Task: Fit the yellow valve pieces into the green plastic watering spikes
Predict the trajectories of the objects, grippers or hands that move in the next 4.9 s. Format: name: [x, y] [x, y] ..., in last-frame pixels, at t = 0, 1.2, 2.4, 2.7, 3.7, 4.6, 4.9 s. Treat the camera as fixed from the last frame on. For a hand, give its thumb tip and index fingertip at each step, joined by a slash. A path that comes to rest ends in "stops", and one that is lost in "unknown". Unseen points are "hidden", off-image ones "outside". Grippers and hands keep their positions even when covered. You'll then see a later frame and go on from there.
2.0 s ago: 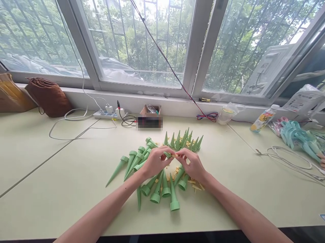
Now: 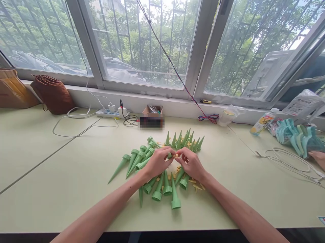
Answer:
left hand: [173, 157]/[175, 158] [172, 158]/[176, 158] [174, 155]/[177, 155] [177, 154]/[177, 152] [174, 147]/[178, 149] [174, 147]/[176, 152] [174, 148]/[173, 152]

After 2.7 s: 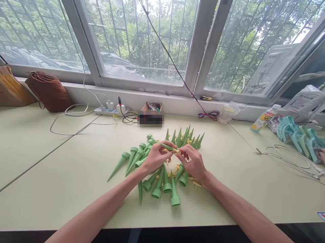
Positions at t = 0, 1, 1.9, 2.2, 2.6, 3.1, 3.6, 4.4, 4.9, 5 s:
green plastic watering spike: [168, 147] [171, 150] [171, 149] [172, 150] [173, 151] [175, 150] [177, 150] [180, 151] stops
left hand: [176, 151]/[176, 150] [173, 144]/[177, 147] [173, 145]/[175, 150] [173, 146]/[173, 150] [176, 151]/[177, 152] [179, 154]/[179, 147] [179, 156]/[180, 144] [156, 138]/[156, 133] [155, 138]/[155, 136] [156, 138]/[155, 136]
right hand: [178, 154]/[178, 154] [177, 157]/[173, 155] [176, 158]/[172, 157] [176, 156]/[173, 152] [176, 155]/[175, 149] [177, 154]/[176, 149] [177, 154]/[175, 153] [180, 151]/[180, 152] stops

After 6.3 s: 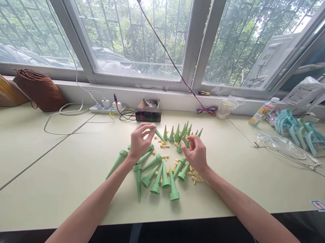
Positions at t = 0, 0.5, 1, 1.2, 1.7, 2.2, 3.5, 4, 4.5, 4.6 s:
green plastic watering spike: [159, 134] [167, 143] [171, 141] [171, 141] [173, 143] [173, 145] [163, 143] [163, 146] [158, 147] [154, 147]
left hand: [156, 130]/[158, 128] [166, 138]/[168, 134] [167, 137]/[167, 134] [168, 138]/[168, 135] [169, 139]/[169, 135] [170, 139]/[168, 138] [163, 134]/[163, 136] [165, 134]/[164, 137] [162, 132]/[161, 137] [161, 132]/[161, 136]
right hand: [183, 143]/[186, 142] [172, 153]/[171, 154] [176, 150]/[177, 153] [176, 151]/[177, 154] [179, 149]/[179, 152] [176, 149]/[177, 148] [178, 148]/[175, 148] [179, 147]/[175, 146] [178, 150]/[174, 151] [176, 151]/[174, 153]

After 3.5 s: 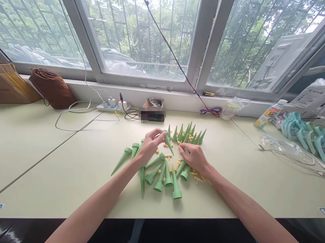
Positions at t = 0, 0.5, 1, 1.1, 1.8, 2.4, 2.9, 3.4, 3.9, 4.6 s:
green plastic watering spike: [168, 142] [168, 143] [167, 143] [165, 142] [164, 142] [166, 146] [170, 150] stops
yellow valve piece: [169, 157] [169, 157] [169, 157] [169, 157] [169, 157] [177, 144] [175, 144] [176, 144] stops
left hand: [167, 133]/[167, 136] [168, 134]/[168, 136] [166, 132]/[165, 136] [165, 131]/[165, 135] [163, 130]/[163, 136] [167, 133]/[167, 140] [171, 137]/[172, 143] [173, 140]/[171, 146] [174, 141]/[172, 145] [175, 145]/[175, 143]
right hand: [181, 148]/[178, 148] [182, 147]/[178, 145] [181, 150]/[177, 151] [179, 151]/[176, 152] [170, 156]/[171, 157] [180, 146]/[178, 147] [179, 146]/[175, 145] [180, 146]/[176, 145] stops

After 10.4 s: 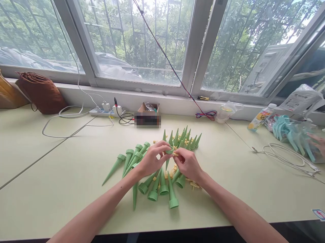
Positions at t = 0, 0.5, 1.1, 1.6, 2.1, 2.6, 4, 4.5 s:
green plastic watering spike: [168, 159] [167, 155] [169, 157] [170, 155] [170, 151] [173, 146] [172, 150] [172, 147]
yellow valve piece: [175, 155] [173, 150] [174, 152] [175, 152] [175, 151] [178, 149] [177, 152] [177, 151]
left hand: [172, 154]/[172, 155] [171, 151]/[169, 152] [173, 152]/[171, 153] [172, 154]/[172, 154] [170, 153]/[171, 154] [168, 145]/[169, 146] [172, 151]/[169, 158] [174, 155]/[171, 154]
right hand: [175, 156]/[175, 160] [173, 154]/[171, 152] [176, 151]/[174, 158] [176, 150]/[175, 160] [177, 150]/[175, 159] [181, 148]/[178, 154] [179, 150]/[181, 160] [179, 150]/[181, 160]

